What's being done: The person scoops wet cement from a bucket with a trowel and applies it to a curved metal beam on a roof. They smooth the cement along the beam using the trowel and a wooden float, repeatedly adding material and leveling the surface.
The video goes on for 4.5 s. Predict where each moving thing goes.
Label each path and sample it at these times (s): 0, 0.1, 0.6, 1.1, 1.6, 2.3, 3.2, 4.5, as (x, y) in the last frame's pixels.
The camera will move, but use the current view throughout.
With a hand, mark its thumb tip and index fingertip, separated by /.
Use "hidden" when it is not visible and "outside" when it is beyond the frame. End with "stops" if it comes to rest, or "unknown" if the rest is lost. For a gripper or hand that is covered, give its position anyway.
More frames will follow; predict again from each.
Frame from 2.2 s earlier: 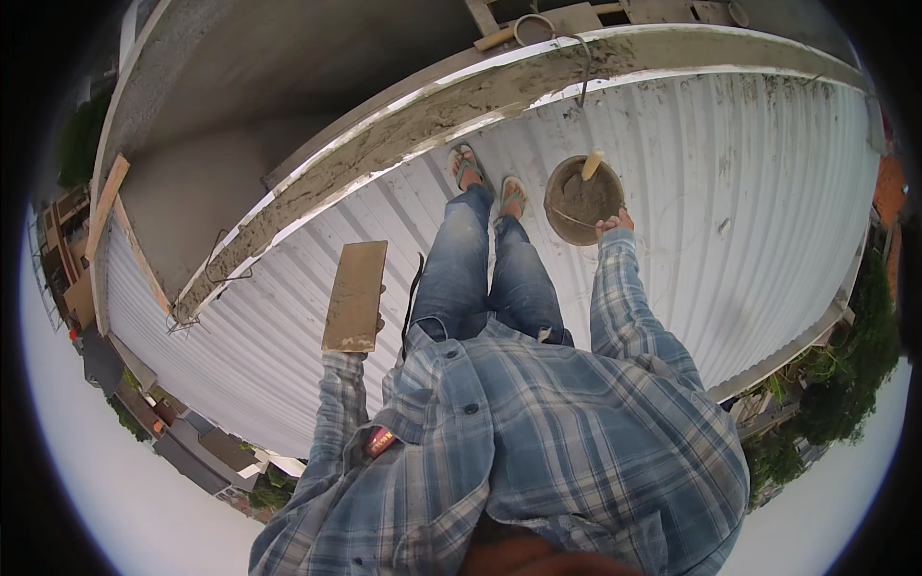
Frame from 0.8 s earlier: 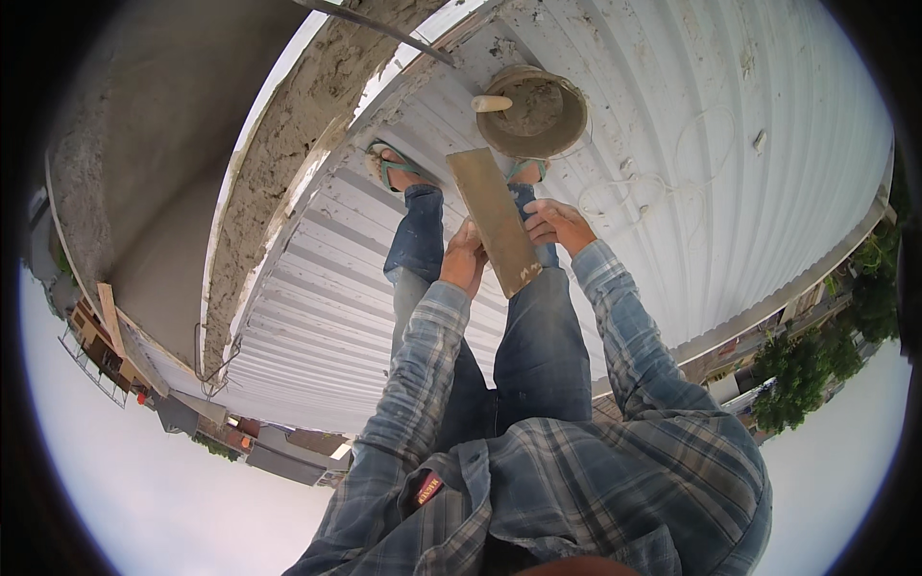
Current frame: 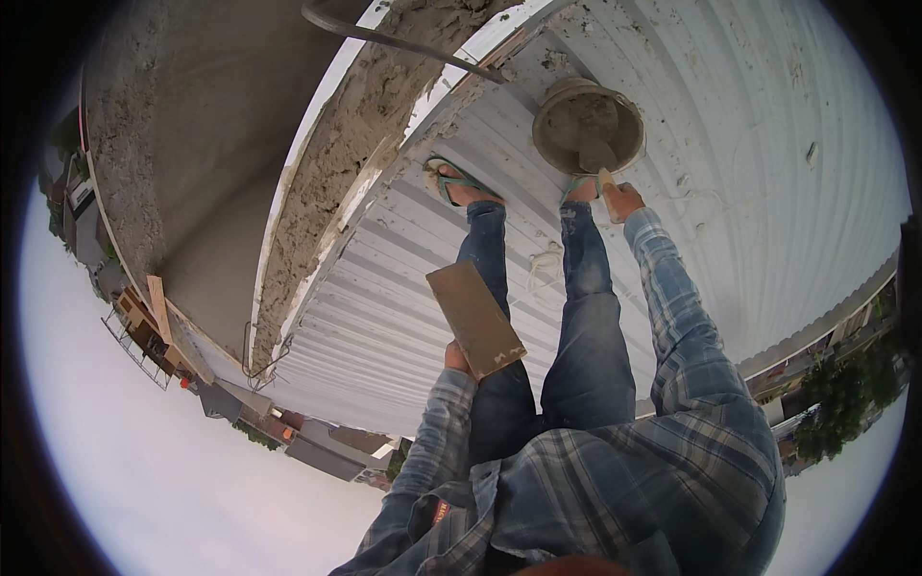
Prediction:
pointed trowel with wooden handle: (599, 164) (617, 165) (572, 143) (617, 178) outside outside outside outside
rectangular wooden float: (475, 318) (470, 320) (457, 324) (469, 309) (490, 289) stops
left hand: (467, 334)/(482, 329) (467, 336)/(476, 332) (456, 345)/(462, 342) (462, 325)/(475, 320) (482, 308)/(494, 290) stops
right hand: (611, 187)/(618, 190) (631, 202)/(644, 190) (561, 171)/(567, 163) (625, 235)/(625, 217) (681, 63)/(662, 15) (677, 44)/(682, 32) outside (574, 40)/(563, 3)

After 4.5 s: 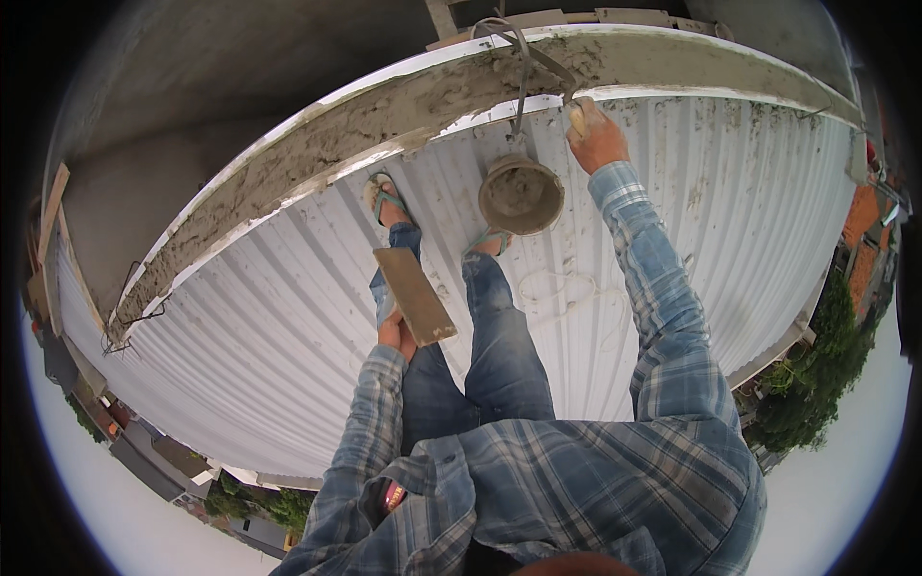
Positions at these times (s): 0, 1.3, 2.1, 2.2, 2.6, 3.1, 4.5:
pointed trowel with wooden handle: (562, 79) (457, 129) (533, 56) (522, 64) (518, 74) (535, 79) (524, 65)
right hand: (570, 128)/(575, 104) (452, 187)/(463, 173) (505, 110)/(525, 93) (501, 111)/(521, 94) (508, 119)/(525, 103) (528, 126)/(548, 109) (528, 90)/(526, 98)

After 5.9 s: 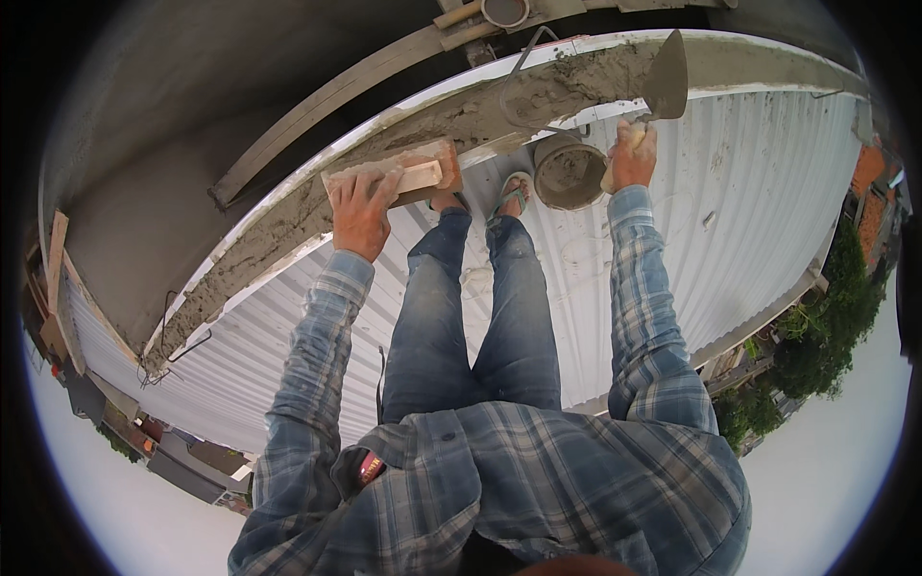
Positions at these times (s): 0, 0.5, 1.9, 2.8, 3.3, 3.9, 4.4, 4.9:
pointed trowel with wooden handle: (660, 92) (717, 99) (605, 36) (605, 35) (606, 33) (636, 83) (691, 67) (717, 106)
rectangular wooden float: (392, 177) (404, 163) (448, 149) stops
left hand: (383, 199)/(399, 170) (398, 188)/(411, 152) (500, 109)/(487, 70) (491, 109)/(480, 67) (495, 108)/(483, 68) (498, 82)/(481, 62) (495, 74)/(480, 66) (496, 101)/(485, 73)
right hand: (620, 124)/(637, 120) (722, 92)/(708, 84) (590, 51)/(605, 35) (591, 50)/(603, 31) (591, 48)/(602, 32) (633, 108)/(635, 119) (626, 40)/(637, 33) (660, 83)/(673, 76)

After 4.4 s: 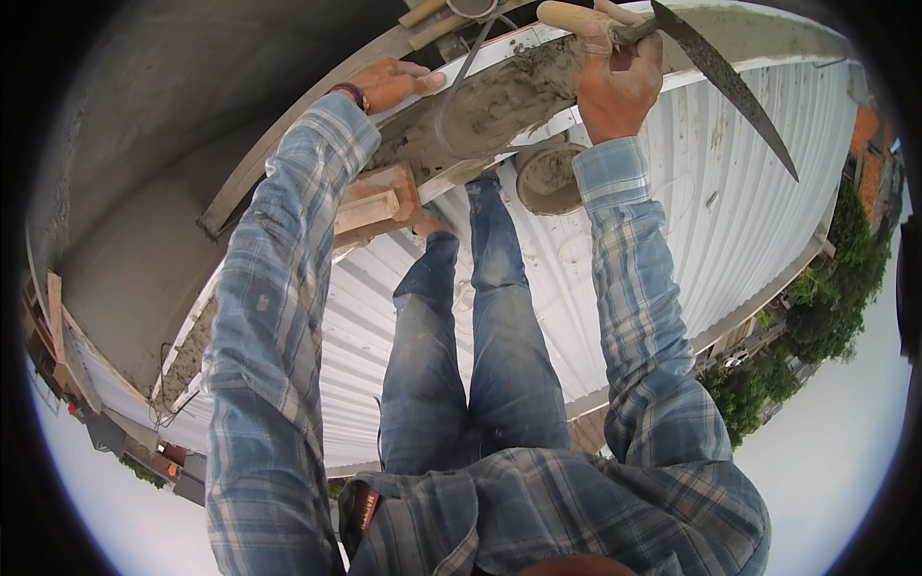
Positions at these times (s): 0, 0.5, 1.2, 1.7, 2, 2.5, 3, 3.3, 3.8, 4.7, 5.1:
pointed trowel with wooden handle: (689, 46) (725, 96) (650, 51) (738, 171) (709, 204) (605, 107) (667, 78) (580, 145) (581, 92) (637, 202) (599, 103)
left hand: (440, 83)/(427, 75) (445, 118)/(432, 82) (442, 115)/(429, 83) (461, 22)/outside (537, 30)/outside (413, 3)/outside (330, 344)/(313, 328) (375, 366)/(363, 352) (382, 382)/(370, 373) (434, 350)/(418, 342) (464, 352)/(450, 342)
right hand: (593, 18)/(608, 6) (647, 70)/(663, 58) (555, 34)/(574, 17) (678, 162)/(683, 153) (663, 203)/(664, 195) (603, 163)/(613, 158) (678, 108)/(659, 117) (609, 163)/(588, 183) (606, 139)/(615, 126) (645, 224)/(638, 231) (626, 154)/(631, 145)

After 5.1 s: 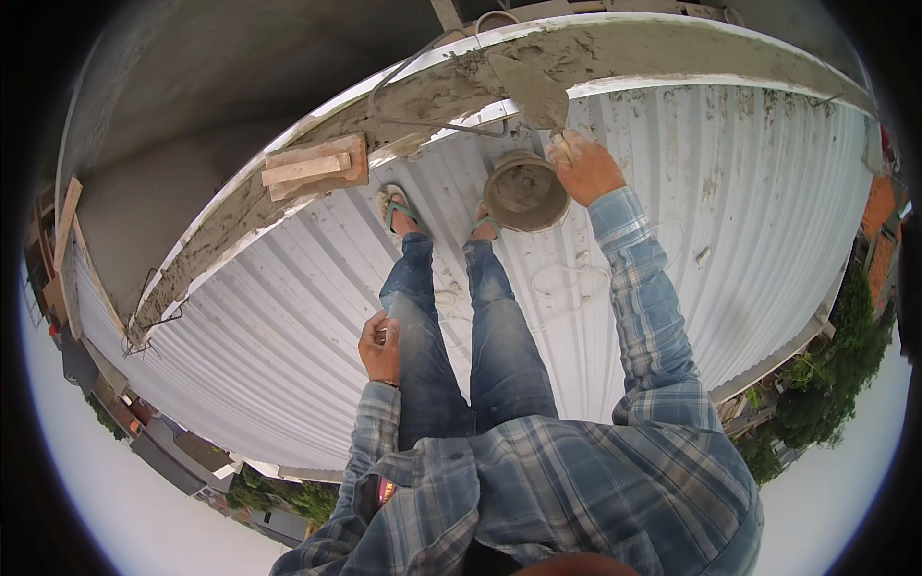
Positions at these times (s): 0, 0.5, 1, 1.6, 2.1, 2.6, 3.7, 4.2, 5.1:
pointed trowel with wooden handle: (539, 101) (569, 89) (517, 107) (557, 85) (590, 89) (579, 113) (568, 59) (556, 88) (571, 102)
right hand: (561, 146)/(571, 142) (557, 141)/(565, 146) (531, 160)/(542, 157) (555, 140)/(569, 136) (601, 139)/(607, 136) (612, 147)/(622, 138) (584, 96)/(595, 94) (583, 125)/(594, 122) (583, 121)/(567, 139)

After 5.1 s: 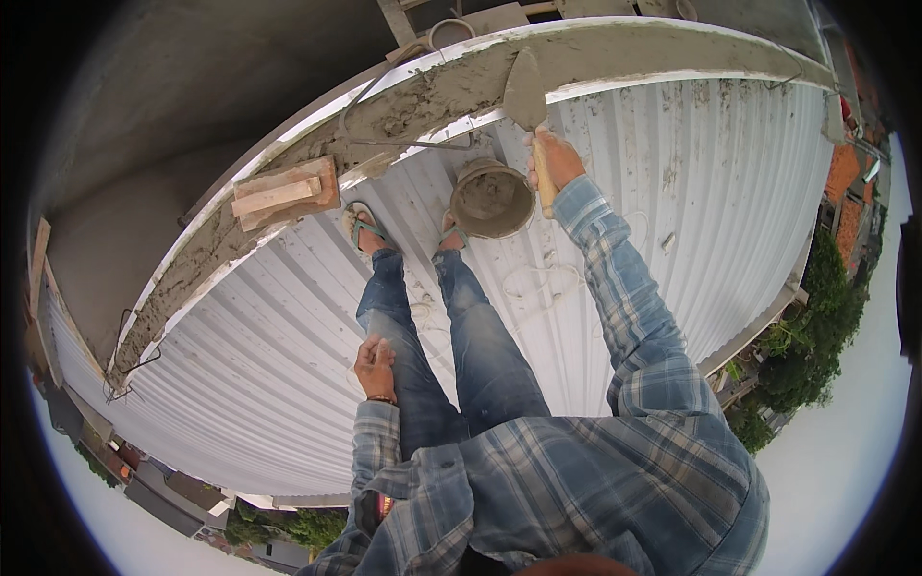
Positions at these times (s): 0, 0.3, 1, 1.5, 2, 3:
pointed trowel with wooden handle: (529, 109) (542, 73) (534, 138) (553, 239) (471, 162) (405, 175)
rectangular wooden float: (285, 194) (285, 194) (285, 194) (285, 194) (285, 194) (256, 195)
bent rebar clamp: (343, 125) (343, 125) (343, 125) (406, 91) (549, 50) (547, 50)
left hand: (381, 340)/(378, 336) (380, 341)/(376, 337) (349, 229)/(339, 218) (475, 111)/(414, 93) (561, 139)/(532, 97) (252, 210)/(252, 180)
right hand: (541, 127)/(526, 146) (554, 110)/(561, 106) (558, 157)/(544, 171) (569, 267)/(564, 280) (493, 206)/(486, 202) (408, 209)/(408, 221)

